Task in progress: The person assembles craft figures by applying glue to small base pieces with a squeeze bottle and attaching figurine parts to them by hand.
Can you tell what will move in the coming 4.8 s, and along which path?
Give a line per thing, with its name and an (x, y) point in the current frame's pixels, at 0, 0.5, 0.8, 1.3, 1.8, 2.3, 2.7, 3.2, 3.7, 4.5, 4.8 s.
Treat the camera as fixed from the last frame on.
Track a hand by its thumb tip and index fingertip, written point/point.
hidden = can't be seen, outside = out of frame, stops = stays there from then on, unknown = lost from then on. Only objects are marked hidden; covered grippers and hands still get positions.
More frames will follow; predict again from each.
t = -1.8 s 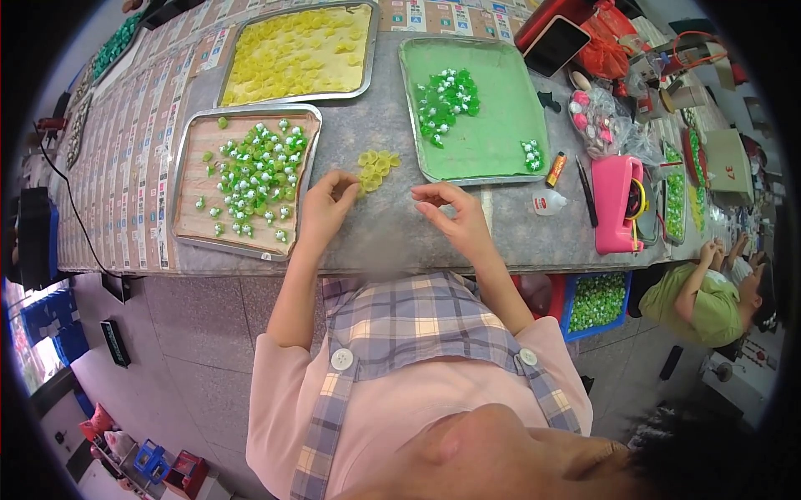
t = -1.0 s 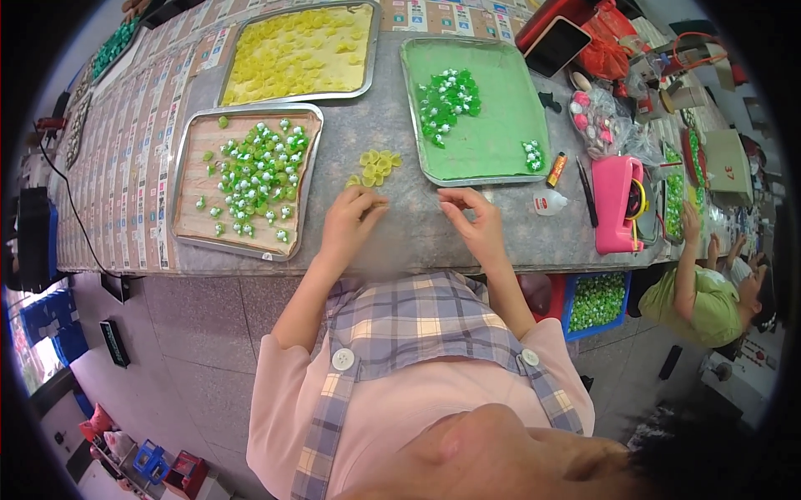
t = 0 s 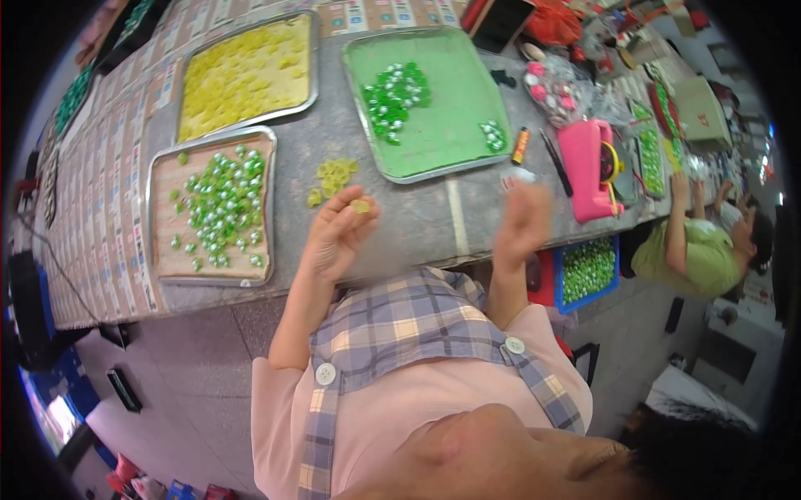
white squeeze glue bottle: (516, 180) (519, 180) (517, 181) (461, 203) (440, 220) (444, 214) (440, 213) (441, 215) (468, 204) (530, 180) (528, 182)
right hand: (508, 192)/(513, 183) (507, 181)/(527, 172) (510, 178)/(518, 165) (443, 215)/(469, 189) (419, 230)/(451, 207) (423, 223)/(455, 202) (420, 218)/(450, 200) (424, 219)/(452, 203) (449, 213)/(474, 197) (527, 179)/(549, 174) (453, 148)/(457, 142)

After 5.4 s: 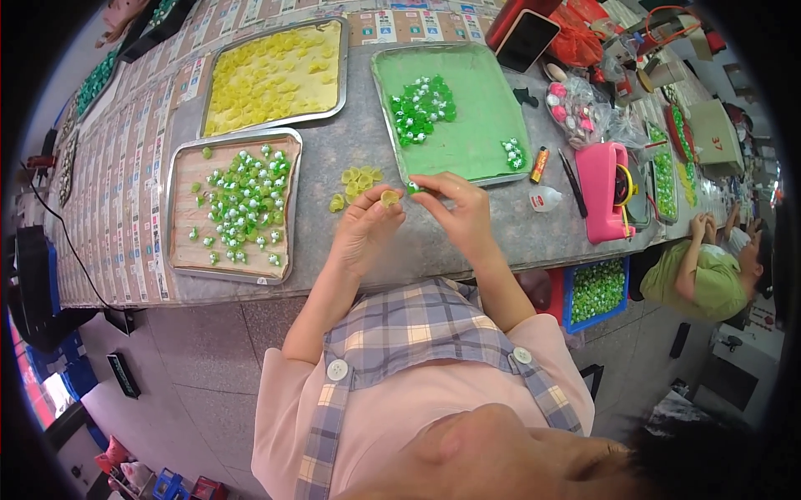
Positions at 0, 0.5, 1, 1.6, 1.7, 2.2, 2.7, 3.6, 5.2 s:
small yellow cup-shaped base: (389, 199) (390, 205) (395, 212) (399, 214) (398, 212) (403, 218) (398, 218) hidden hidden
green and white figurine: (412, 187) (389, 201) (395, 208) (394, 210) (393, 209) (396, 214) (392, 214) hidden hidden
left hand: (379, 203)/(385, 187) (384, 206)/(387, 189) (391, 219)/(392, 193) (390, 216)/(385, 185) (390, 215)/(384, 183) (393, 219)/(397, 199) (392, 215)/(406, 204) (263, 212)/(255, 201) (356, 205)/(364, 188)
right hand: (420, 195)/(417, 177) (406, 211)/(404, 199) (411, 219)/(409, 210) (406, 221)/(408, 198) (404, 223)/(407, 198) (403, 227)/(406, 205) (397, 221)/(402, 208) (343, 210)/(342, 201) (569, 204)/(582, 195)

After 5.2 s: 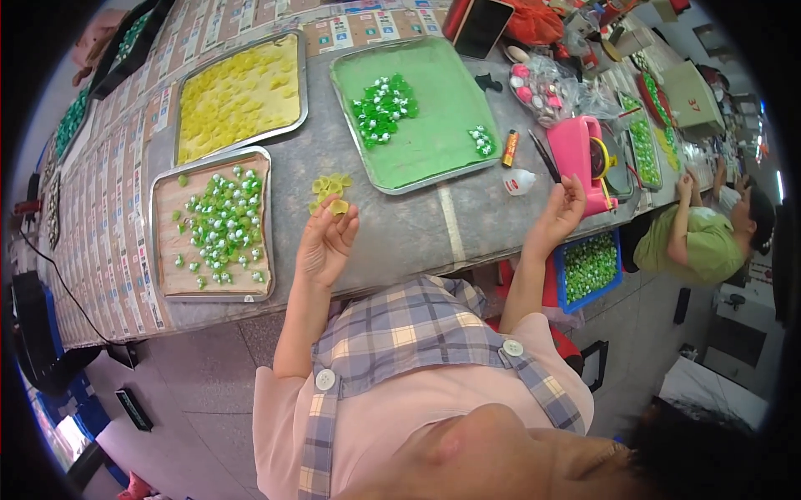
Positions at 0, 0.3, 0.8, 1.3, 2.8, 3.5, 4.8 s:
white squeeze glue bottle: (518, 182) (520, 181) (480, 195) (423, 228) (419, 221) (433, 219) (532, 179)
small yellow cup-shaped base: (338, 207) (346, 205) (357, 210) (354, 211) (357, 212) (357, 209) (349, 204)
left hand: (330, 213)/(336, 195) (336, 213)/(340, 193) (349, 217)/(350, 195) (344, 219)/(348, 194) (343, 216)/(352, 197) (345, 215)/(351, 195) (336, 209)/(345, 192)
right hand: (546, 185)/(558, 174) (509, 187)/(534, 177) (474, 204)/(485, 180) (408, 239)/(434, 217) (405, 228)/(428, 212) (418, 226)/(440, 209) (524, 178)/(539, 174)

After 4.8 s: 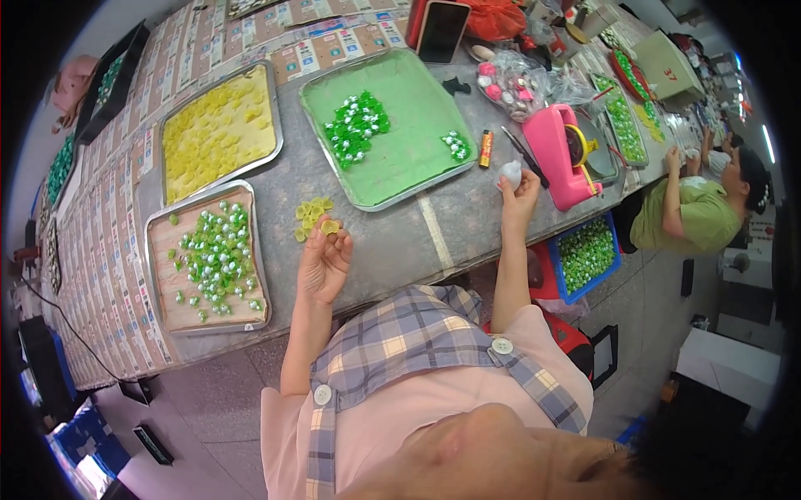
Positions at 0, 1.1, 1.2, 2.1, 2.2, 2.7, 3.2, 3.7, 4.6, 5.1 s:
small yellow cup-shaped base: (330, 226) (337, 227) (341, 226) (350, 244) (350, 244) (351, 248) (324, 259) hidden hidden hidden
green and white figurine: hidden (358, 196) (349, 219) (344, 241) (344, 241) (343, 243) (319, 256) hidden hidden hidden
left hand: (318, 233)/(325, 216) (325, 233)/(331, 216) (329, 232)/(336, 214) (342, 247)/(343, 226) (342, 247)/(342, 226) (343, 247)/(345, 231) (315, 259)/(316, 248) (230, 261)/(220, 253) (329, 236)/(329, 215) (329, 234)/(336, 212)
right hand: (503, 176)/(517, 169) (366, 197)/(367, 187) (360, 224)/(361, 212) (355, 251)/(352, 227) (354, 252)/(348, 226) (358, 253)/(347, 234) (338, 264)/(327, 246) (305, 229)/(307, 224) (488, 184)/(493, 176) (495, 177)/(509, 167)

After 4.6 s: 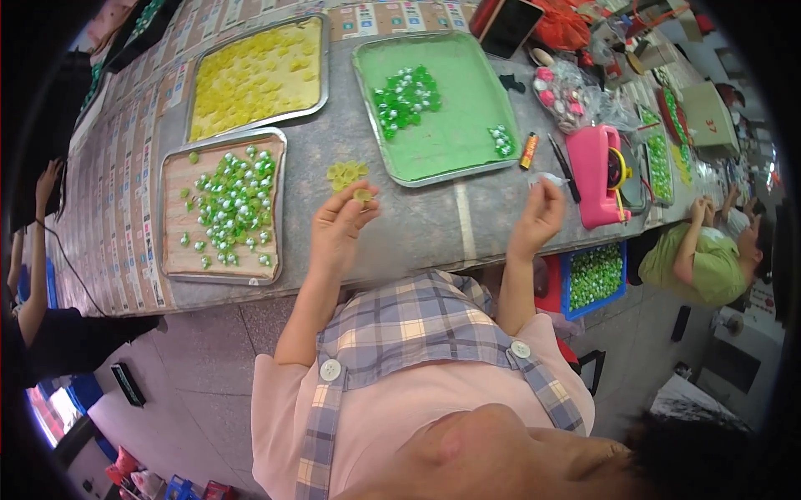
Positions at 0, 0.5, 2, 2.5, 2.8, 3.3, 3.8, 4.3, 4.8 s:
white squeeze glue bottle: (546, 181) (545, 182) (437, 226) (441, 222) (434, 217) (434, 222) (518, 172) (543, 185) (538, 188)
small yellow cup-shaped base: (363, 196) (374, 199) (371, 200) (369, 199) (373, 200) (371, 198) (351, 192) (315, 183) (343, 193)
left hand: (361, 202)/(365, 181) (363, 200)/(374, 180) (357, 201)/(368, 179) (353, 200)/(367, 182) (355, 200)/(371, 182) (355, 200)/(370, 179) (334, 195)/(349, 175) (300, 188)/(314, 168) (325, 195)/(343, 177)
right hand: (528, 186)/(534, 179) (532, 180)/(547, 174) (423, 233)/(448, 216) (428, 225)/(453, 212) (422, 222)/(448, 209) (422, 226)/(446, 212) (515, 176)/(519, 165) (536, 182)/(552, 177) (422, 124)/(425, 113)

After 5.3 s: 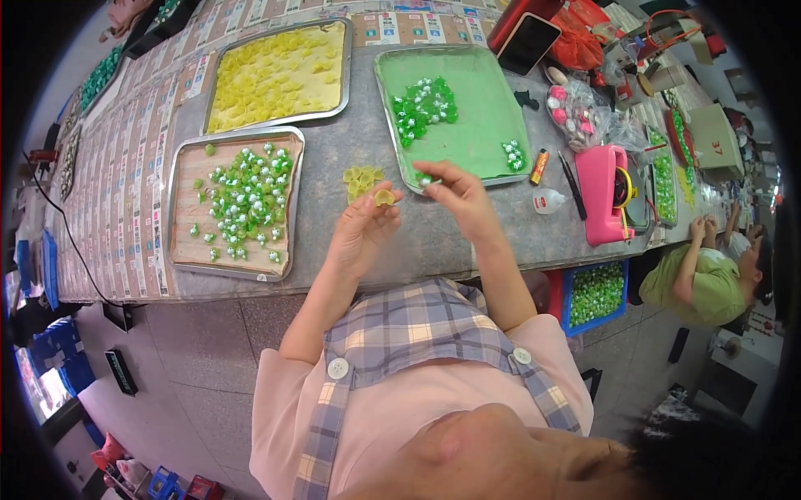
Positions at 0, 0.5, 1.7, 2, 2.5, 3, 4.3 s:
small yellow cup-shaped base: (384, 199) (397, 206) (399, 207) (395, 206) (400, 211) (405, 217) (384, 211)
green and white figurine: (424, 180) (420, 204) (397, 202) (394, 203) (396, 208) (398, 213) (380, 206)
left hand: (370, 196)/(389, 183) (382, 203)/(400, 190) (393, 210)/(397, 187) (394, 211)/(397, 190) (396, 213)/(399, 196) (396, 211)/(405, 202) (374, 211)/(374, 195)
right hand: (433, 185)/(422, 165) (425, 206)/(414, 194) (411, 214)/(412, 201) (408, 217)/(411, 202) (408, 224)/(409, 200) (409, 224)/(406, 201) (392, 221)/(395, 198)

